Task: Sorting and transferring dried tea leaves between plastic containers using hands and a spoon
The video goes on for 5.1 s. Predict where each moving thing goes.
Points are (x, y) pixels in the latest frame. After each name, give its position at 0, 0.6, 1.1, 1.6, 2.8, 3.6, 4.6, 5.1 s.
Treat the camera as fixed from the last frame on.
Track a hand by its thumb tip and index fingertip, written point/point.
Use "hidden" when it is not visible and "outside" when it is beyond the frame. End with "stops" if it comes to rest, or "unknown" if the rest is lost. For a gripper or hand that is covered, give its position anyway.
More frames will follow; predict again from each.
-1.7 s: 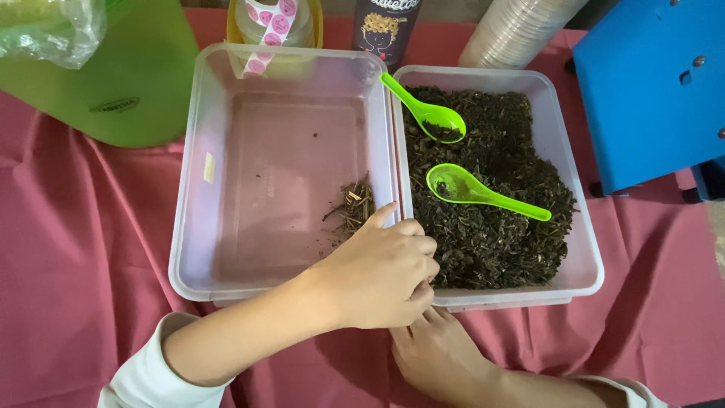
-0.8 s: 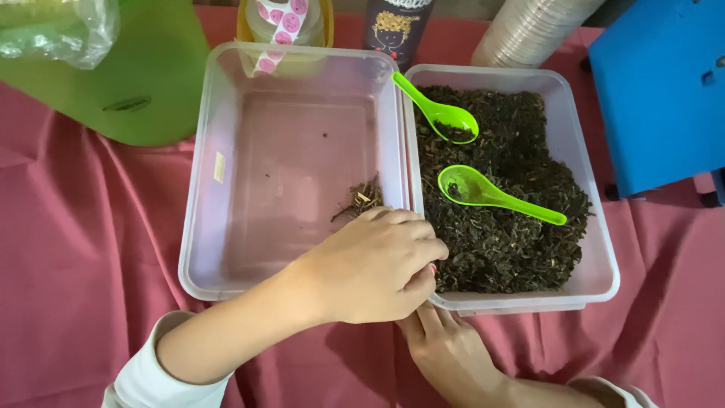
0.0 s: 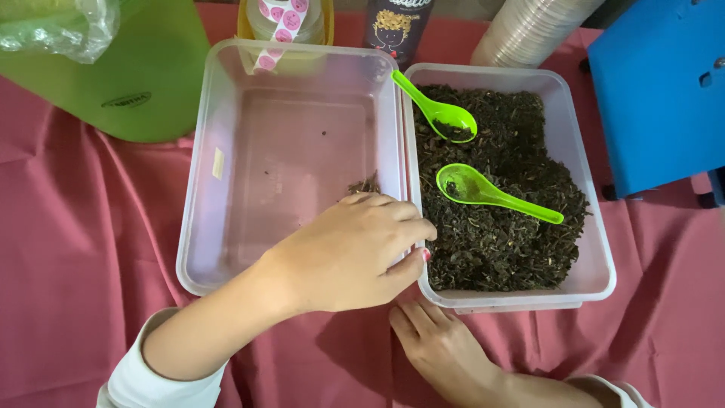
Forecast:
green plastic soup spoon: (488, 193) (488, 193) (488, 193) (488, 193) (492, 192) (521, 198) (504, 235) (546, 215)
left hand: (423, 256)/(425, 249) (416, 258)/(413, 247) (405, 264)/(398, 249) (411, 258)/(400, 258) (457, 262)/(469, 247) (458, 245)/(463, 185) (442, 241)/(466, 182) (458, 247)/(477, 194)
right hand: (412, 329)/(398, 315) (502, 259)/(478, 239) (372, 406)/(364, 320) (370, 383)/(370, 305) (526, 218)/(551, 205) (557, 193)/(543, 205) (530, 213)/(518, 228) (602, 212)/(590, 206)

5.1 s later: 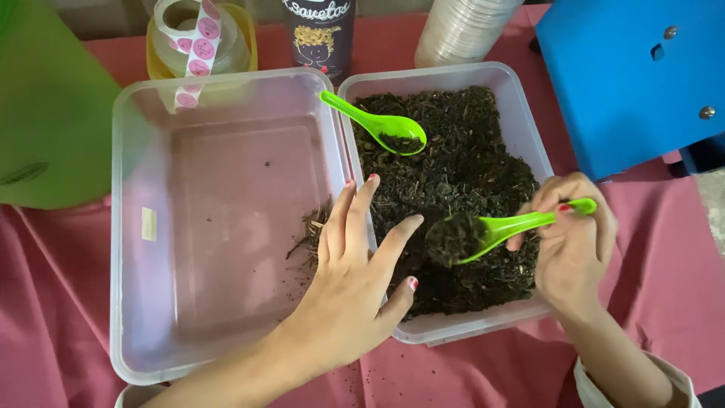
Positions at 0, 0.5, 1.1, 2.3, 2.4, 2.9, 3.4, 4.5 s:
green plastic soup spoon: (498, 229) (493, 232) (498, 231) (476, 300) (476, 305) (468, 310) (483, 255) (572, 224)
left hand: (408, 280)/(419, 221) (415, 281)/(424, 225) (415, 261)/(419, 239) (434, 289)/(434, 285) (435, 304)/(433, 297) (432, 311)/(426, 314) (413, 264)/(424, 250) (414, 283)/(418, 269)
right hand: (556, 217)/(541, 213) (537, 233)/(537, 218) (561, 212)/(547, 219) (518, 244)/(508, 263) (519, 251)/(505, 271) (508, 259)/(497, 278) (539, 247)/(517, 252) (614, 243)/(594, 233)

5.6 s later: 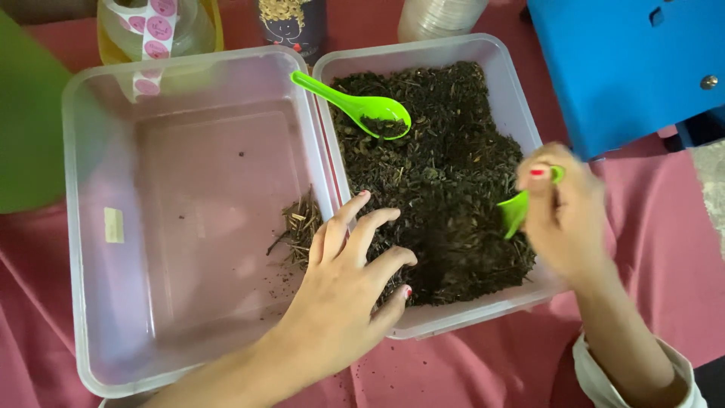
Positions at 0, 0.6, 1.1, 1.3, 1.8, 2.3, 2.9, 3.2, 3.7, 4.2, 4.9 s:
green plastic soup spoon: (519, 206) (500, 214) (513, 198) (518, 187) (534, 187) (499, 199) (546, 204) (491, 201) (534, 212) (537, 180) (482, 213)
left hand: (405, 288)/(410, 268) (405, 288)/(411, 264) (404, 289)/(410, 267) (405, 289)/(411, 268) (407, 291)/(411, 264) (404, 289)/(410, 265) (404, 290)/(409, 266) (404, 290)/(409, 264) (404, 291)/(410, 265) (405, 293)/(414, 263) (397, 265)/(403, 227)
right hand: (536, 166)/(522, 185) (518, 200)/(513, 213) (521, 160)/(511, 196) (559, 171)/(532, 182) (579, 225)/(557, 244) (501, 203)/(502, 203) (570, 178)/(558, 187) (499, 202)/(507, 208) (561, 166)/(546, 189) (591, 130)/(569, 155) (546, 174)/(531, 188)

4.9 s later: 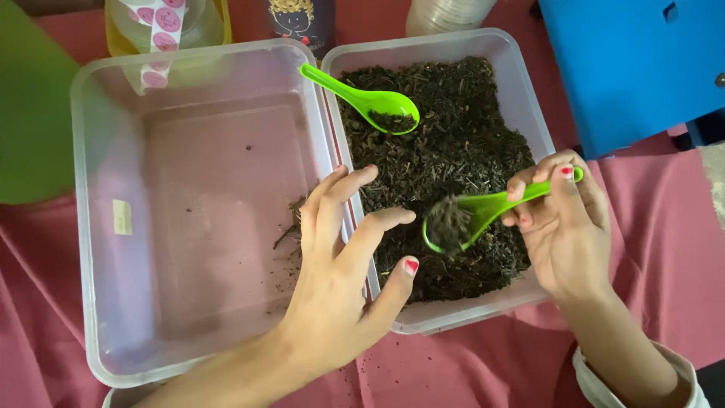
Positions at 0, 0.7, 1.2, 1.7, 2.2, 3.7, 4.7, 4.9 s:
green plastic soup spoon: (489, 209) (478, 227) (475, 233) (468, 258) (467, 256) (467, 252) (481, 238) (486, 246)
left hand: (406, 258)/(411, 221) (395, 254)/(412, 234) (399, 258)/(416, 244) (397, 279)/(438, 282) (398, 276)/(436, 277) (363, 244)/(351, 250) (403, 257)/(411, 262) (417, 271)/(436, 263)
right hand: (556, 169)/(541, 184) (545, 181)/(525, 201) (538, 182)/(517, 205) (514, 197)/(500, 223) (515, 196)/(501, 223) (516, 197)/(501, 220) (548, 189)/(524, 211) (553, 188)/(528, 210)

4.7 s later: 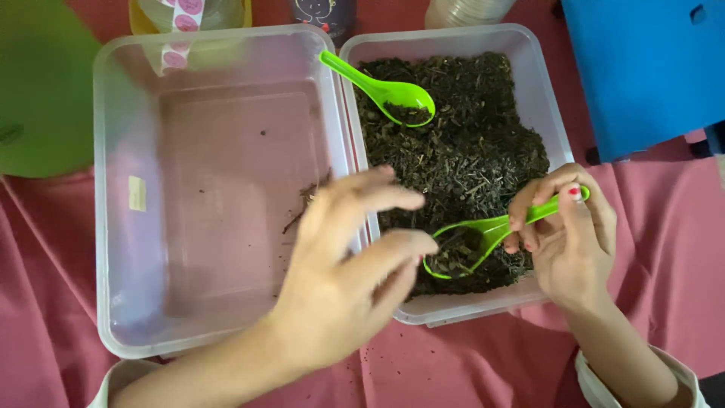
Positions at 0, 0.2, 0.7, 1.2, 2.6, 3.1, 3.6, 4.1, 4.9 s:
green plastic soup spoon: (493, 231) (497, 240) (492, 226) (485, 225) (481, 226) (488, 227) (529, 255) (496, 283) (507, 227)
left hand: (416, 243)/(424, 248) (428, 259)/(448, 252) (446, 268)/(454, 265) (443, 261)/(455, 257) (428, 250)/(437, 249) (418, 254)/(429, 246) (416, 250)/(420, 247) (402, 256)/(416, 249) (392, 260)/(420, 237)
right hand: (565, 184)/(538, 206) (570, 184)/(543, 206) (573, 192)/(545, 206) (570, 193)/(539, 209) (562, 218)/(531, 225) (509, 306)/(522, 281) (578, 275)/(574, 304) (535, 289)/(515, 298) (552, 251)/(546, 293)

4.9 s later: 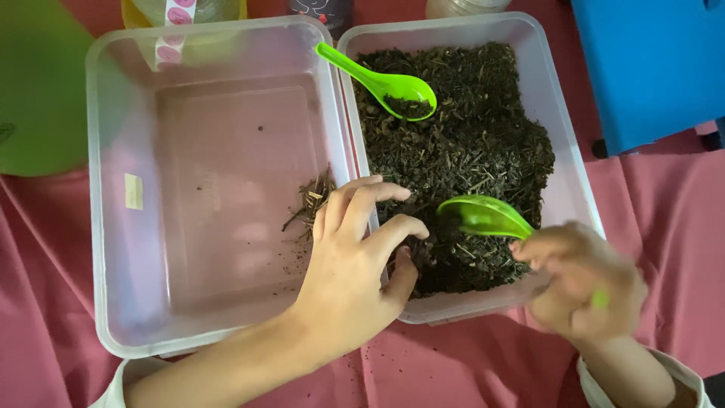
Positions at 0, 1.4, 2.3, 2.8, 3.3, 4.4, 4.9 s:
green plastic soup spoon: (512, 226) (520, 164) (500, 208) (506, 192) (511, 191) (508, 202) (512, 217)
left hand: (394, 260)/(422, 237) (426, 280)/(439, 218) (429, 288)/(450, 220) (431, 287)/(456, 217) (430, 286)/(452, 212) (430, 281)/(448, 211) (423, 256)/(428, 209)
right hand: (558, 250)/(553, 295) (549, 195)/(530, 205) (563, 203)/(522, 218) (593, 179)/(553, 202) (611, 172)/(568, 196) (608, 177)/(562, 200) (622, 223)/(560, 229)

